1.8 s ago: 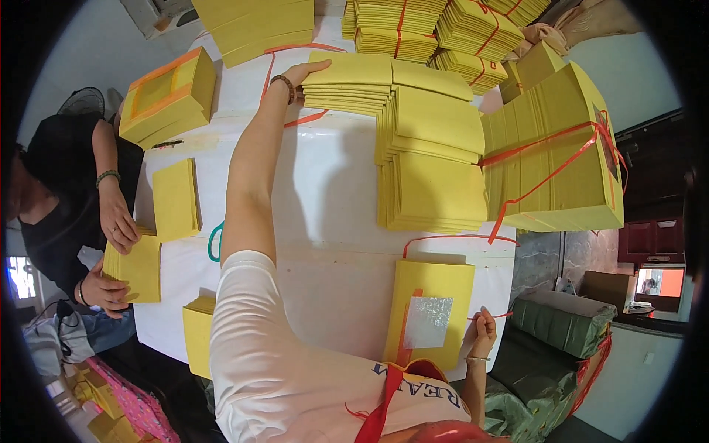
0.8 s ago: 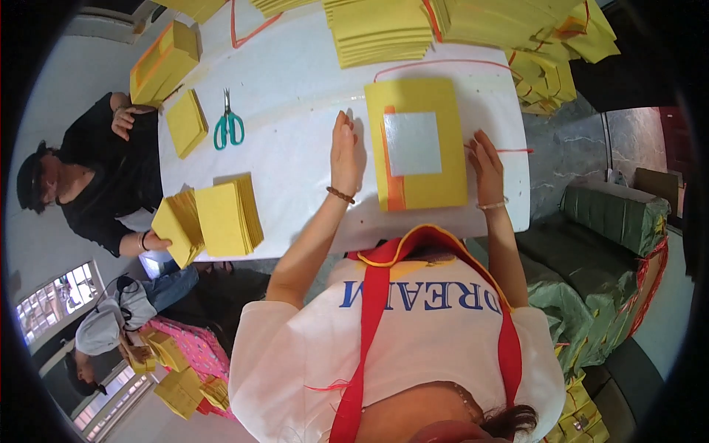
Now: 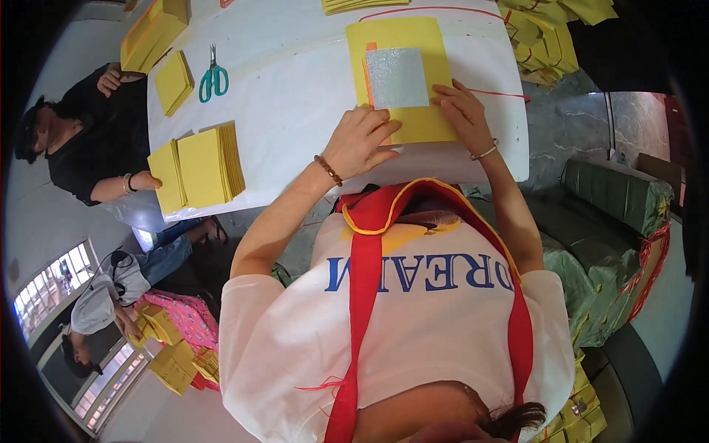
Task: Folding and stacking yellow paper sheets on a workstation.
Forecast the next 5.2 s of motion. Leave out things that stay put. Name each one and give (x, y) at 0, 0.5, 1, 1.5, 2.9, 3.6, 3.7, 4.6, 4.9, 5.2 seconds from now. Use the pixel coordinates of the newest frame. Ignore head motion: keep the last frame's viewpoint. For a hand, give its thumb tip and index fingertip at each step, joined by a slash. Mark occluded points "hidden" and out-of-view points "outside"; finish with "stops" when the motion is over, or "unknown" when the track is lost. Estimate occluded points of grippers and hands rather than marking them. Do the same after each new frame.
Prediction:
yellow paper sheet with silver foil: (401, 80) (399, 77) (399, 74) (398, 74) (404, 84) (403, 80) (410, 81) (402, 79) (299, 47) (300, 66)
left hand: (391, 152)/(396, 126) (385, 124)/(383, 121) (382, 119)/(382, 120) (379, 114)/(380, 117) (365, 86)/(354, 104) (375, 72)/(354, 54) (409, 92)/(398, 59) (408, 109)/(416, 88) (301, 69)/(302, 43) (314, 87)/(311, 69)
right hand: (444, 103)/(434, 100) (456, 96)/(435, 101) (460, 91)/(435, 102) (441, 111)/(432, 94) (435, 94)/(440, 69) (433, 90)/(437, 71) (432, 87)/(437, 68) (461, 100)/(454, 81) (467, 106)/(464, 86) (454, 116)/(450, 98)

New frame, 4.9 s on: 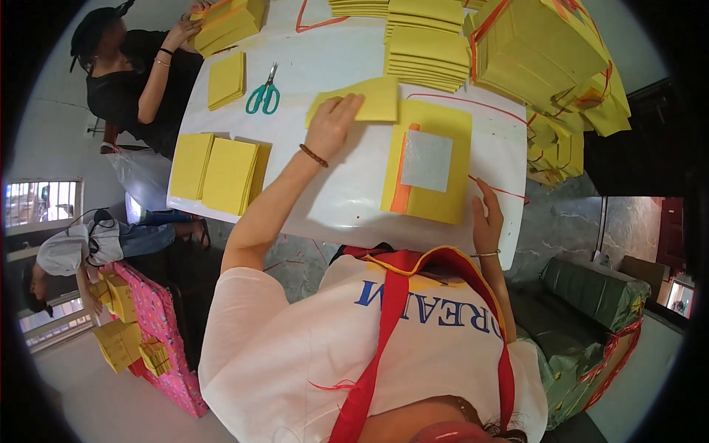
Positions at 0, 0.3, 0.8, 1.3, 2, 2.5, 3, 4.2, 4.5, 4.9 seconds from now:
yellow paper sheet with silver foil: (357, 103) (347, 118) stops
yellow paper sheet with silver foil: (428, 162) (428, 162) (430, 162) (429, 160) (429, 157) (429, 187) (432, 164) (432, 164) (428, 161) (382, 113)
left hand: (350, 122)/(361, 100) (352, 141)/(355, 124) (405, 207)/(406, 195) (409, 200)/(408, 196) (407, 192)/(409, 187) (379, 192)/(405, 190) (395, 161)/(382, 172) (433, 191)/(439, 164) (426, 189)/(442, 168) (371, 133)/(388, 110)
right hand: (476, 199)/(478, 181) (462, 204)/(464, 188) (449, 203)/(451, 189) (469, 187)/(459, 179) (453, 198)/(455, 184) (455, 212)/(454, 196) (459, 178)/(468, 161) (445, 193)/(457, 171) (444, 194)/(452, 174) (450, 202)/(462, 179)

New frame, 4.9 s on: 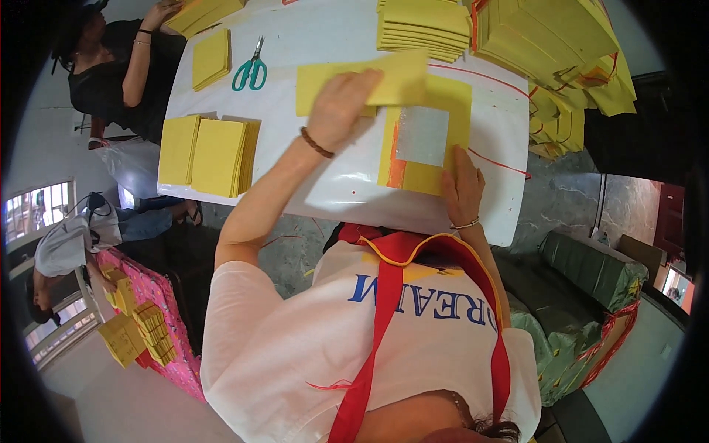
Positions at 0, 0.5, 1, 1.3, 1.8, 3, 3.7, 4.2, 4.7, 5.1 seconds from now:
yellow paper sheet with silver foil: (374, 82) (337, 90) (331, 89) stops
yellow paper sheet with silver foil: (425, 136) (425, 136) (425, 136) (425, 132) (425, 128) (421, 158) (426, 132) (427, 130) (422, 127) (352, 118)
left hand: (363, 104)/(380, 79) (336, 113)/(345, 95) (384, 165)/(393, 145) (395, 181)/(403, 161) (399, 158)/(397, 158) (381, 168)/(394, 165) (391, 126)/(379, 126) (427, 175)/(438, 141) (428, 150)/(440, 130) (346, 137)/(362, 109)
right hand: (449, 173)/(461, 149) (443, 174)/(447, 155) (441, 173)/(446, 155) (452, 170)/(448, 158) (472, 171)/(453, 159) (452, 190)/(449, 176) (456, 147)/(465, 134) (452, 150)/(460, 140) (444, 162)/(455, 137) (452, 174)/(461, 145)

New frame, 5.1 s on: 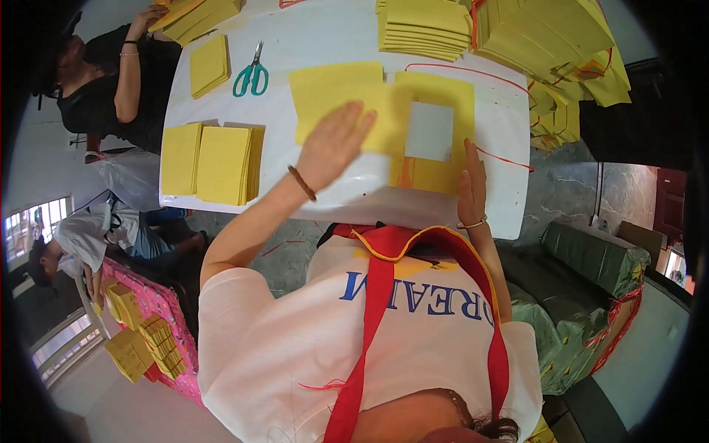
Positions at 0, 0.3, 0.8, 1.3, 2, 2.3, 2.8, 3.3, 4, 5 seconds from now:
yellow paper sheet with silver foil: (363, 120) (342, 92) stops
yellow paper sheet with silver foil: (433, 132) (433, 132) (433, 132) (433, 132) (431, 131) (431, 132) (431, 130) (432, 130) (433, 126) (434, 146)
left hand: (357, 139)/(373, 111) (345, 111)/(356, 88) (351, 115)/(359, 91) (354, 116)/(361, 95) (401, 172)/(413, 161) (402, 180)/(418, 169) (407, 171)/(414, 169) (405, 191)/(418, 179) (406, 165)/(416, 143) (397, 146)/(389, 146)
right hand: (460, 172)/(468, 143) (440, 174)/(442, 152) (439, 173)/(442, 152) (438, 174)/(440, 153) (464, 161)/(447, 155) (470, 160)/(446, 155) (492, 157)/(466, 144) (493, 154)/(467, 142) (449, 168)/(465, 142) (455, 174)/(459, 160)

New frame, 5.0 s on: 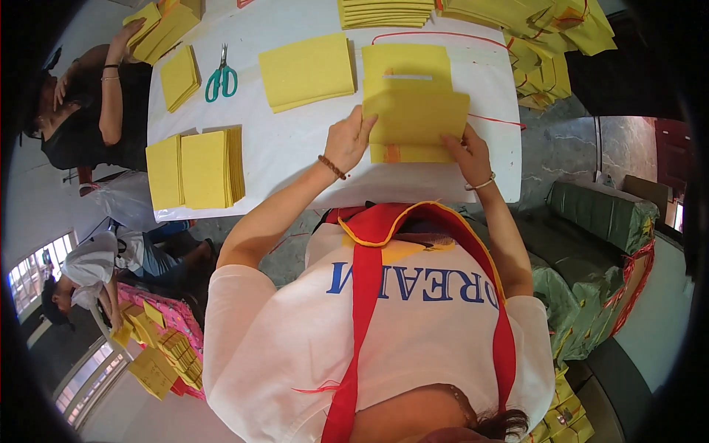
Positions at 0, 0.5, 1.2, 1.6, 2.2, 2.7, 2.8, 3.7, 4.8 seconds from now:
yellow paper sheet with silver foil: (413, 115) (408, 108) (409, 110) (408, 109) (324, 64) (311, 74) stops
left hand: (375, 121)/(368, 122) (373, 102)/(361, 114) (421, 129)/(427, 105) (417, 141)/(424, 112) (319, 89)/(335, 59) (330, 105)/(326, 75) (330, 104)/(328, 75) (388, 155)/(389, 142) (370, 131)/(387, 116)
right hand: (441, 141)/(444, 126) (439, 121)/(445, 102) (439, 125)/(445, 109) (423, 151)/(434, 122) (475, 126)/(464, 109) (450, 135)/(447, 122) (447, 137)/(445, 123) (448, 129)/(441, 128) (447, 132)/(450, 114)

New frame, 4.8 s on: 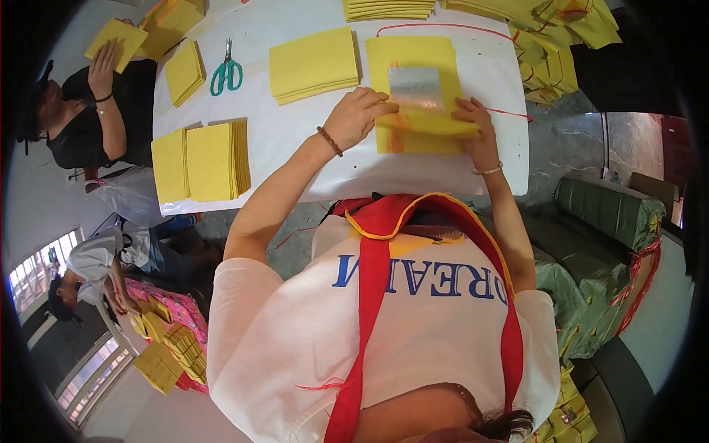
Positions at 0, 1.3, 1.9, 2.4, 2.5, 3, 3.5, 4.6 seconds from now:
yellow paper sheet with silver foil: (420, 97) (419, 99) (419, 100) (321, 47) (314, 65) (314, 59) (315, 63) (312, 57)
left hand: (376, 122)/(394, 107) (427, 117)/(433, 94) (426, 134)/(434, 106) (317, 71)/(328, 40) (314, 87)/(325, 58) (323, 79)/(320, 58) (334, 92)/(325, 64) (399, 129)/(398, 128)
right hand: (454, 123)/(456, 105) (450, 118)/(456, 103) (454, 132)/(454, 116) (483, 121)/(474, 107) (479, 121)/(470, 108) (468, 123)/(460, 114) (464, 124)/(459, 114) (473, 118)/(452, 119)

